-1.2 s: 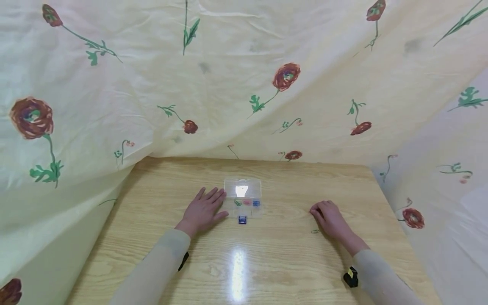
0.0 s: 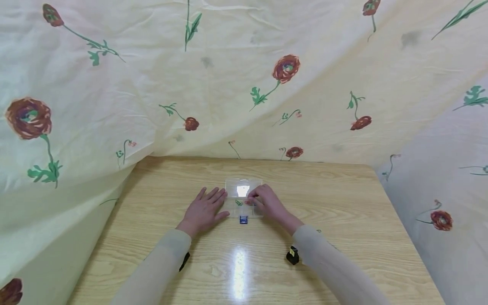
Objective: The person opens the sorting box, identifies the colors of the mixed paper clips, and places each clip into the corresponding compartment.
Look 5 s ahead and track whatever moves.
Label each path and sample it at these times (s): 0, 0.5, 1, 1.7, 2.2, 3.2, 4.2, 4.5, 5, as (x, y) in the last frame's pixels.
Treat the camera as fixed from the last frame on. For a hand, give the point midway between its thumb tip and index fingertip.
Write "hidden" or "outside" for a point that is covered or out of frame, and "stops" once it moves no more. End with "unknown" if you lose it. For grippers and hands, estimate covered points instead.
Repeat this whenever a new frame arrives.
green paper clip: (319, 230) (319, 230) (319, 230) (319, 230) (319, 230) (327, 198) (266, 182) (253, 186) hidden
right hand: (257, 200) (265, 195) (302, 190) (325, 199) (327, 208) (326, 202) (266, 189) (255, 190) (259, 189)

